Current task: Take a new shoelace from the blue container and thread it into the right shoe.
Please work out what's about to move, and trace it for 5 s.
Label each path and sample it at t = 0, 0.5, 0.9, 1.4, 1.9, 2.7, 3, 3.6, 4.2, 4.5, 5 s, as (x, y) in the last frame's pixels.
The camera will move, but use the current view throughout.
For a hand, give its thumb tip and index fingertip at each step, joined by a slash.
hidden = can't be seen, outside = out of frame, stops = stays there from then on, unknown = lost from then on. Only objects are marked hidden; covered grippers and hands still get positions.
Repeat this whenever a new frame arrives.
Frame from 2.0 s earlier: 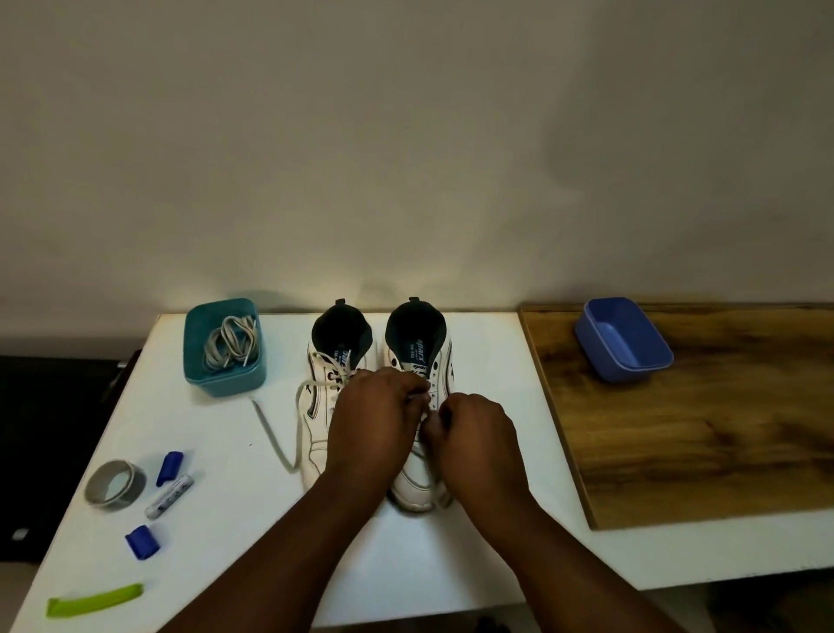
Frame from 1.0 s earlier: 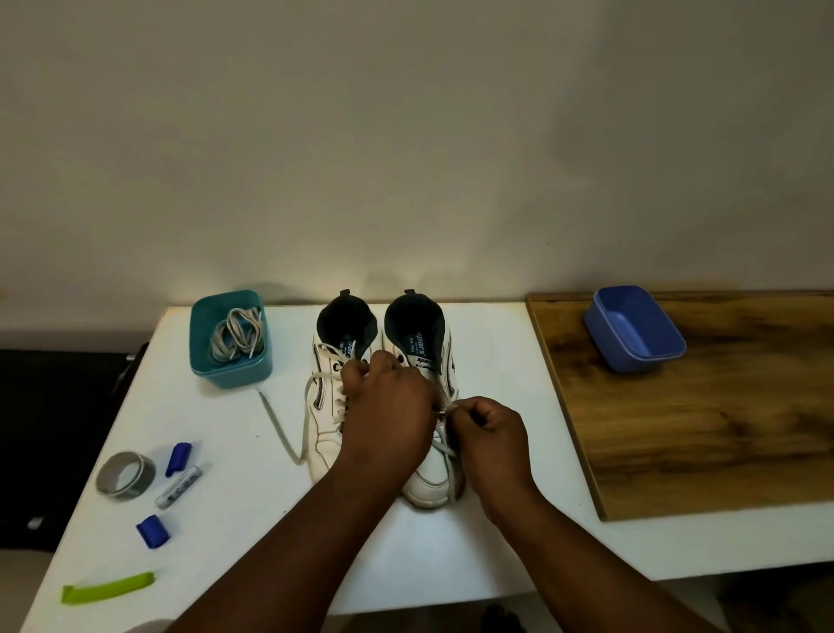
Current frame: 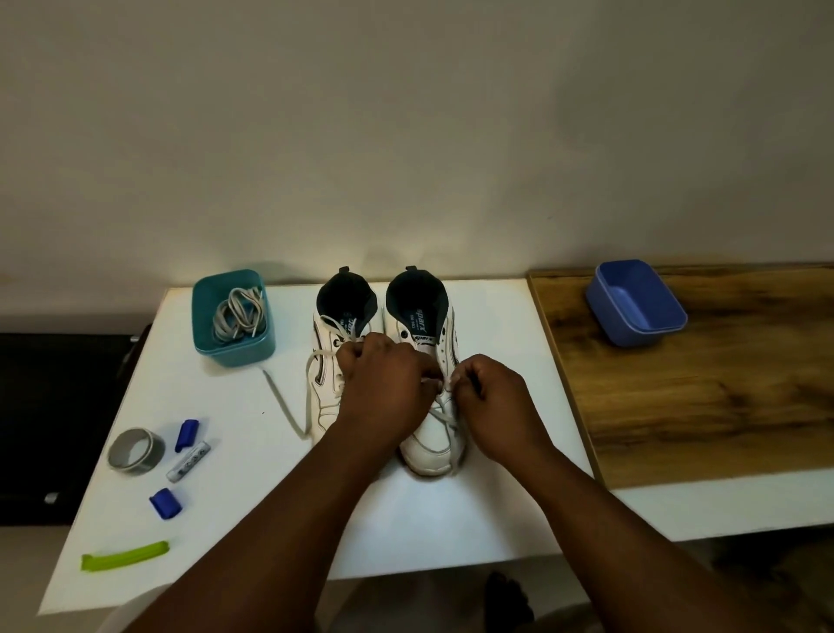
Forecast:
flat white shoelace: (442, 412) (449, 393) (463, 368) (469, 373) (455, 377) (488, 375) (485, 326) (506, 292) (497, 277) (494, 288) (459, 213)
left hand: (438, 373)/(436, 368) (433, 386)/(431, 364) (417, 394)/(424, 375) (400, 376)/(397, 353) (315, 297)/(362, 286) outside/(435, 4) outside outside outside outside outside
right hand: (464, 370)/(458, 383) (481, 366)/(475, 333) (594, 325)/(589, 327) (493, 353)/(476, 395) (505, 339)/(506, 323) outside outside outside outside/(457, 2) (502, 11)/(453, 12) (448, 407)/(455, 419)

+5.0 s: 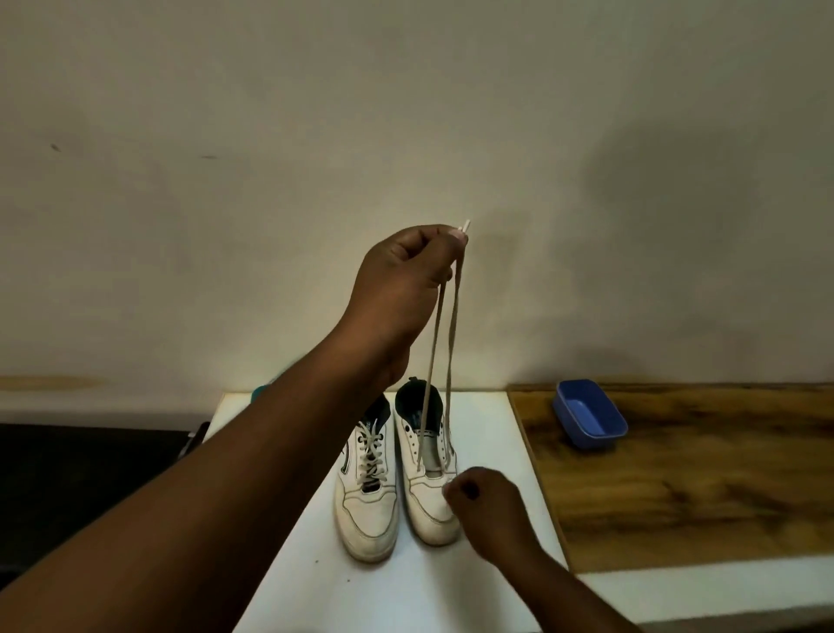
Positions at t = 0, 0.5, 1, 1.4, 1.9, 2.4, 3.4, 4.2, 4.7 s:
flat white shoelace: (450, 372) (453, 367) (454, 368) (470, 366) (465, 354) (467, 347) (438, 470) (431, 467) (439, 472)
white sneaker, partly laced: (427, 463) (422, 447) (421, 447) (423, 452) (427, 465) (431, 460) stops
left hand: (462, 233)/(472, 245) (464, 236)/(472, 246) (471, 237)/(479, 249) (498, 218)/(506, 230) (481, 210)/(491, 215) (477, 219)/(491, 222) (349, 405)/(358, 410) (421, 444)/(423, 442) (426, 456)/(424, 457)
right hand: (445, 490)/(451, 499) (409, 470)/(416, 467) (411, 464)/(413, 469) (406, 473)/(414, 465) (420, 499)/(458, 476) (464, 401)/(484, 367) (526, 445)/(524, 459) (436, 453)/(438, 467) (444, 455)/(438, 457)

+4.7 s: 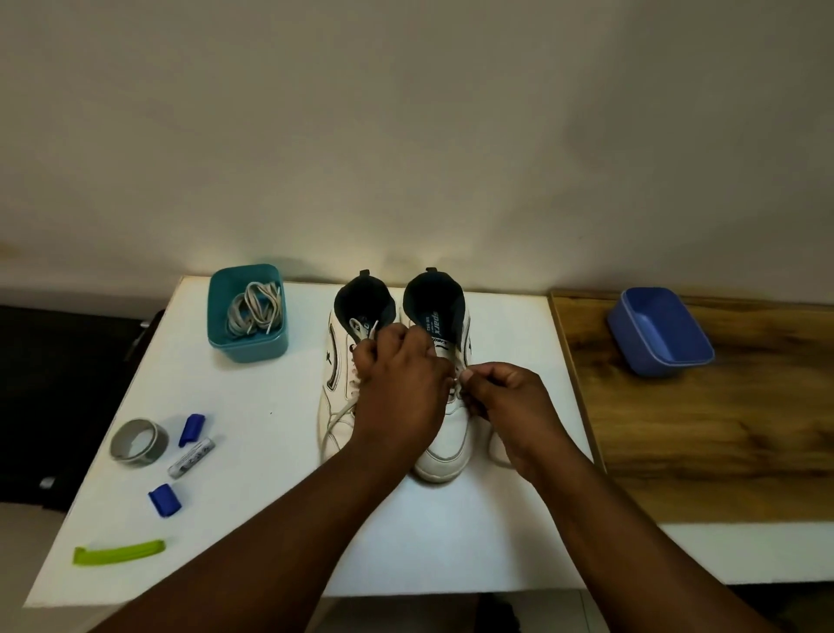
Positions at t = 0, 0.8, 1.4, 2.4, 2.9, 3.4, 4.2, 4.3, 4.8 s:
flat white shoelace: (456, 395) (473, 379) (475, 381) (474, 379) (495, 378) (453, 402) (466, 391) (461, 396) (445, 425)
left hand: (441, 376)/(438, 376) (468, 397)/(436, 367) (469, 411)/(428, 366) (452, 421)/(441, 364) (475, 387)/(477, 427) (443, 363)/(448, 398) (488, 415)/(470, 442) (482, 410)/(458, 424) (424, 368)/(413, 388)
right hand: (465, 375)/(456, 378) (505, 356)/(511, 323) (542, 341)/(555, 315) (490, 414)/(502, 428) (529, 332)/(515, 309) (458, 338)/(448, 338) (466, 350)/(450, 355) (471, 350)/(457, 360) (453, 360)/(445, 367)

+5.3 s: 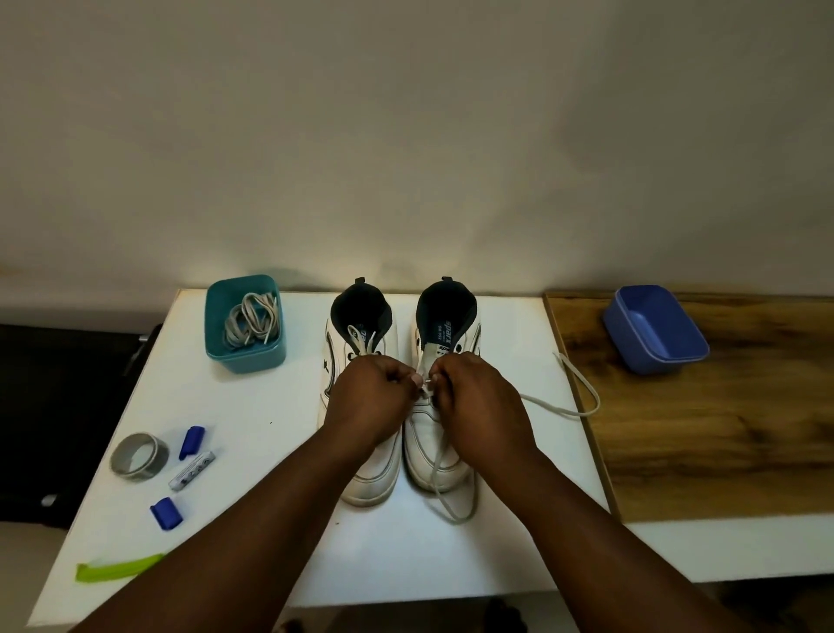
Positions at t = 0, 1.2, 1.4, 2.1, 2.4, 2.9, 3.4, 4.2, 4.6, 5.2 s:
flat white shoelace: (433, 415) (419, 382) (436, 397) (437, 396) (434, 396) (441, 392) (454, 386) (421, 392) (455, 394) (471, 395)
left hand: (418, 375)/(422, 388) (273, 286)/(279, 304) (419, 378)/(415, 358) (417, 394)/(403, 376) (403, 383)/(390, 380) (427, 393)/(411, 390) (414, 387)/(397, 395) (400, 346)/(422, 343) (439, 380)/(451, 387) (457, 398)/(453, 408)
right hand: (440, 376)/(437, 383) (450, 379)/(433, 338) (457, 371)/(444, 327) (454, 385)/(443, 327) (463, 384)/(445, 333) (474, 372)/(477, 411) (553, 349)/(559, 347) (431, 406)/(427, 422) (453, 365)/(445, 389) (469, 364)/(448, 364)

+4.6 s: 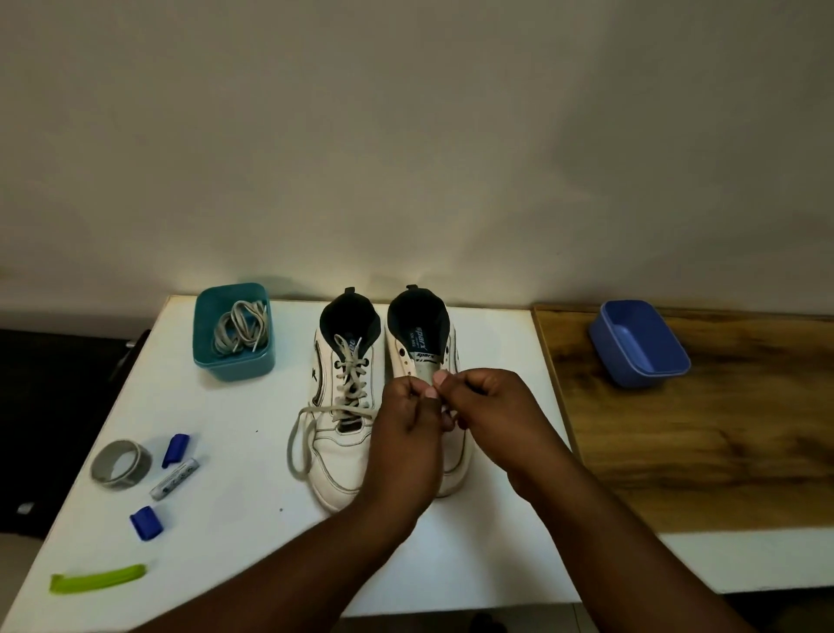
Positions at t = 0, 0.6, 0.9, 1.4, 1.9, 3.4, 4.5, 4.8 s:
flat white shoelace: (440, 405) (457, 405) (446, 413) (419, 415) (415, 427) (408, 406) (430, 411) (408, 397)
white sneaker, partly laced: (427, 385) (427, 385) (427, 385) (425, 395) (437, 408) (436, 409) (443, 406) (443, 406)
left hand: (425, 391)/(437, 397) (443, 408)/(439, 419) (430, 375)/(408, 365) (408, 383)/(411, 391) (408, 389)/(416, 396) (353, 325)/(343, 285) (410, 422)/(386, 421) (409, 329)/(433, 347)
right hand: (439, 376)/(431, 399) (456, 375)/(435, 375) (454, 362)/(449, 348) (435, 390)/(432, 373) (429, 387)/(426, 367) (462, 377)/(452, 335) (470, 382)/(456, 349) (442, 347)/(423, 388)

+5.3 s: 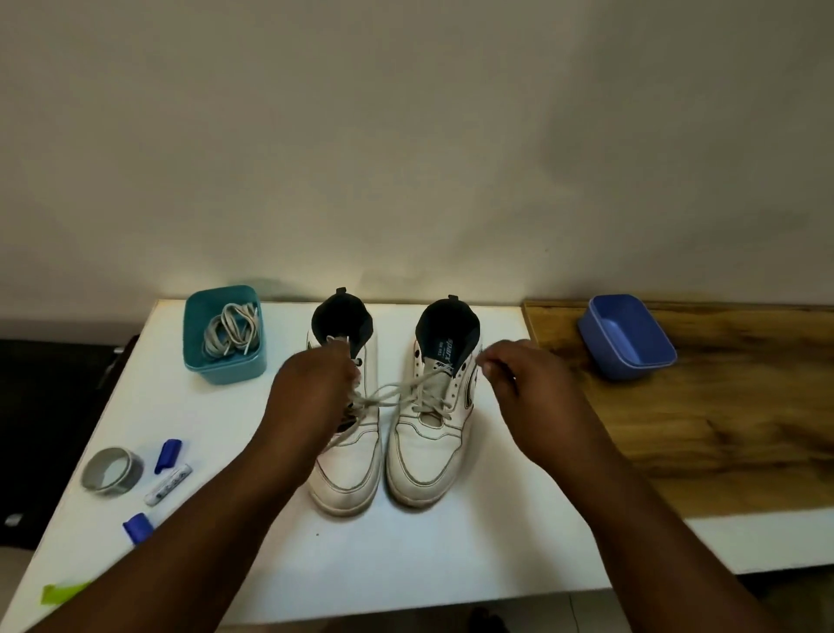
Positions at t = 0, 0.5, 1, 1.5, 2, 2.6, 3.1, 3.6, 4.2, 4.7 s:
flat white shoelace: (410, 389) (400, 394) (411, 387) (406, 387) (427, 398) (438, 413) (439, 413) (437, 414) (437, 409) (442, 399)
left hand: (339, 355)/(357, 374) (363, 349)/(384, 377) (345, 360)/(363, 392) (339, 314)/(317, 324) (414, 379)/(422, 378) (433, 390)/(430, 389) (426, 396)/(417, 404) (430, 394)/(426, 399) (410, 387)/(425, 383) (391, 387)/(413, 374)
right hand: (489, 363)/(478, 370) (421, 395)/(423, 398) (474, 356)/(469, 360) (444, 368)/(443, 345) (436, 372)/(468, 374) (450, 392)/(443, 390) (448, 391)/(443, 391) (454, 393)/(444, 394) (479, 378)/(482, 359) (554, 355)/(548, 357)

